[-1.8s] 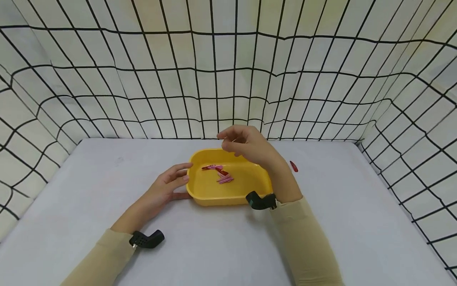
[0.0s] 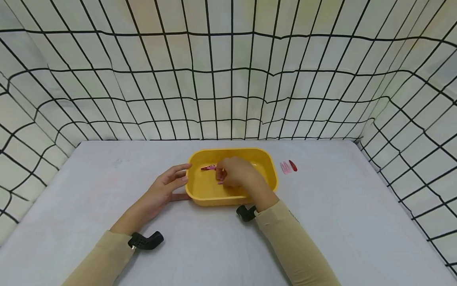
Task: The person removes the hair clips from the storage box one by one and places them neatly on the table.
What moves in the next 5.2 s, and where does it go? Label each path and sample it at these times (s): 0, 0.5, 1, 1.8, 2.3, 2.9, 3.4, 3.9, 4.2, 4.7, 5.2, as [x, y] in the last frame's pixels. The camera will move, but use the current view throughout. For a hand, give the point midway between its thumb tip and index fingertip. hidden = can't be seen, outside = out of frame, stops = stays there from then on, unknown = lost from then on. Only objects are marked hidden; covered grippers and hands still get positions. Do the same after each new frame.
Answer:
light pink hair clip: hidden [217, 169] [237, 149] [297, 144] [300, 150] [299, 157] [301, 161] [300, 164] stops
right hand: [213, 181] [209, 175] [225, 152] [283, 140] [287, 143] [290, 149] [291, 156] [291, 160] [291, 165] [288, 164] [277, 153]

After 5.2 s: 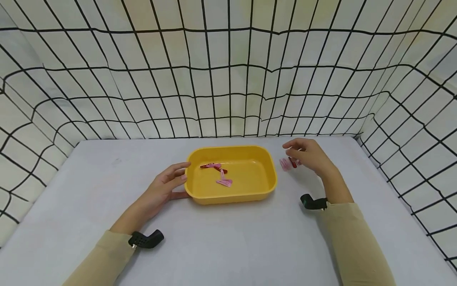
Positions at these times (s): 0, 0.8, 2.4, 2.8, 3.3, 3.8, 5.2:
pink hair clip: [226, 181] [226, 181] [221, 181] [220, 169] [222, 159] [247, 151] [275, 144]
right hand: [276, 150] [219, 146] [212, 181] [211, 174] [214, 160] [233, 148] [263, 139]

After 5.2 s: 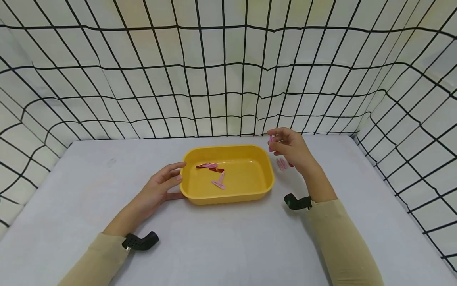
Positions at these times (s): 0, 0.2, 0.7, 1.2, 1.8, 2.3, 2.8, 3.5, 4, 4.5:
pink hair clip: [271, 144] [271, 144] [269, 145] [269, 146] [273, 146] [272, 147] [274, 147] [273, 147] [276, 146] [282, 149]
right hand: [260, 139] [259, 139] [258, 141] [257, 141] [262, 142] [261, 142] [262, 142] [261, 143] [265, 142] [272, 144]

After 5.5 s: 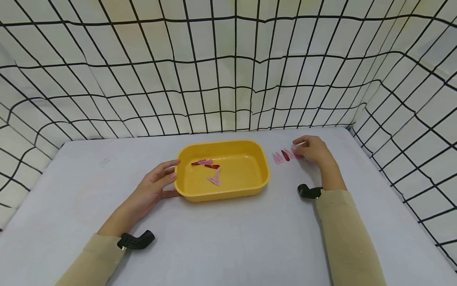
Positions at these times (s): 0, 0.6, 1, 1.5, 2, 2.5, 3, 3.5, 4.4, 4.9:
light pink hair clip: [214, 181] [214, 181] [214, 181] [214, 181] [214, 181] [214, 181] [214, 181] [212, 179] [213, 159] [245, 142]
right hand: [285, 147] [256, 139] [230, 150] [201, 148] [195, 166] [197, 184] [200, 187] [202, 182] [202, 161] [231, 142]

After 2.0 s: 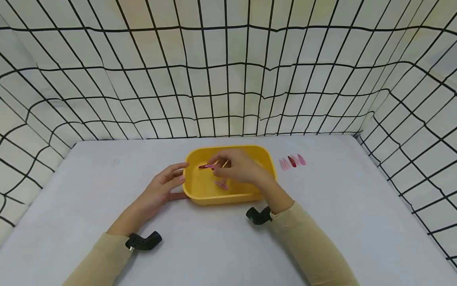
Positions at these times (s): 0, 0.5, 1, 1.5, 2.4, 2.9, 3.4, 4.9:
light pink hair clip: [222, 186] [222, 186] [222, 186] [220, 182] [221, 162] [253, 147] [275, 143] [281, 143]
right hand: [204, 169] [204, 187] [208, 189] [209, 185] [211, 164] [240, 146] [262, 139] [268, 139]

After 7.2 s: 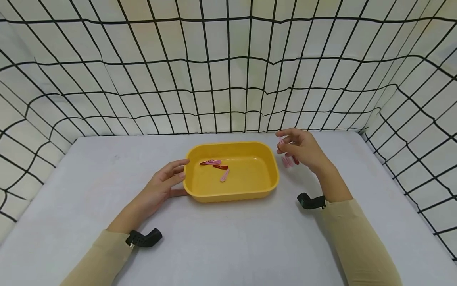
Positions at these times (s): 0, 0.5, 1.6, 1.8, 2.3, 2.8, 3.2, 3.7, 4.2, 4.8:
light pink hair clip: [280, 144] [279, 144] [285, 147] [287, 147] [287, 148] [287, 151] [287, 153] [287, 154] [287, 158] [291, 160]
right hand: [268, 140] [266, 141] [273, 143] [275, 144] [274, 146] [274, 148] [274, 149] [275, 150] [276, 153] [281, 153]

